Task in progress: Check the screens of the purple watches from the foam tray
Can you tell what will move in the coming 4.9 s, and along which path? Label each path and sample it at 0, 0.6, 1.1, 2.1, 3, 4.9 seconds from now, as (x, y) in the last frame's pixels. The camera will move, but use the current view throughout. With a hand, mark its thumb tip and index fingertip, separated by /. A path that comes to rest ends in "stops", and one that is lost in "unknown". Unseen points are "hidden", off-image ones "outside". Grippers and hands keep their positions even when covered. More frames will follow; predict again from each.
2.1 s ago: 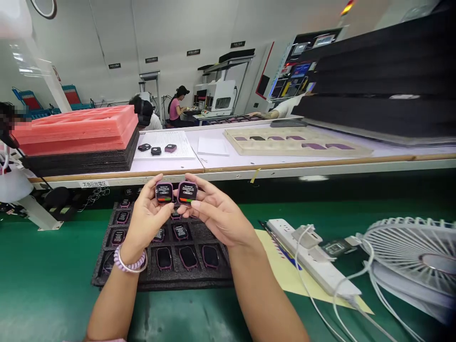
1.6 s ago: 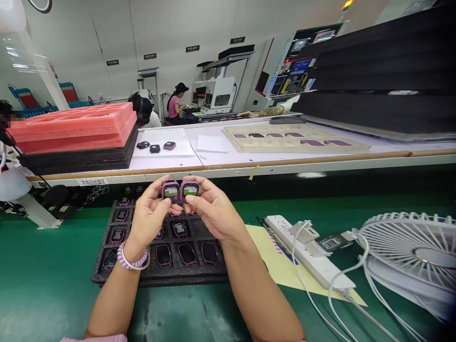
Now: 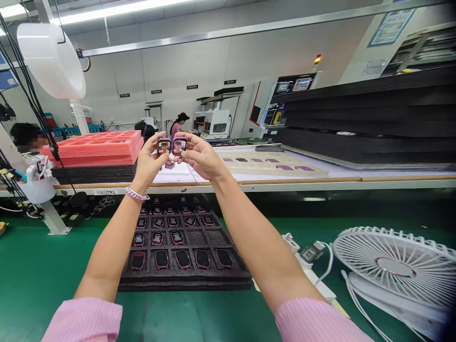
purple smartwatch: (164, 146) (164, 149) (163, 154) (146, 161) (148, 142) hidden
purple smartwatch: (180, 145) (179, 149) (177, 155) (205, 185) (212, 193) hidden
left hand: (171, 155)/(165, 134) (171, 156)/(164, 136) (169, 158)/(163, 142) (152, 168)/(144, 147) (156, 151)/(148, 129) unknown
right hand: (181, 155)/(176, 136) (179, 159)/(175, 140) (178, 158)/(173, 146) (206, 192)/(203, 175) (212, 200)/(211, 185) unknown

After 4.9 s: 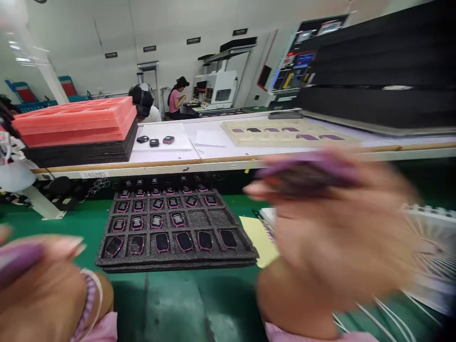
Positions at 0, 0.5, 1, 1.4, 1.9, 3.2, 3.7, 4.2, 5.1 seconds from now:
purple smartwatch: hidden hidden (128, 192) (174, 199) (200, 212) (200, 216) hidden hidden hidden
purple smartwatch: hidden hidden (187, 191) (196, 195) (227, 206) (219, 216) hidden hidden hidden
purple smartwatch: (113, 247) (113, 247) (113, 247) (113, 247) (113, 247) (118, 215) (164, 188) (164, 194) (162, 192)
purple smartwatch: (137, 244) (137, 244) (137, 244) hidden hidden (144, 230) (185, 186) (183, 189) (180, 190)

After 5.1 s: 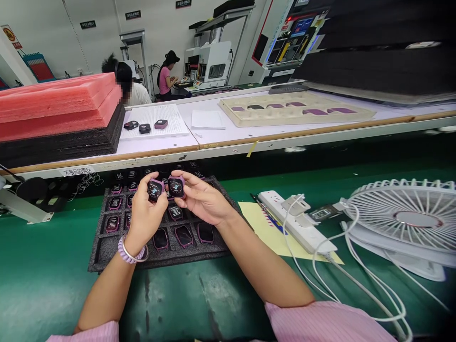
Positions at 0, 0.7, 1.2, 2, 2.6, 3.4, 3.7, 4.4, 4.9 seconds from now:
purple smartwatch: (155, 190) (154, 189) (154, 189) (154, 189) (154, 189) (164, 187) stops

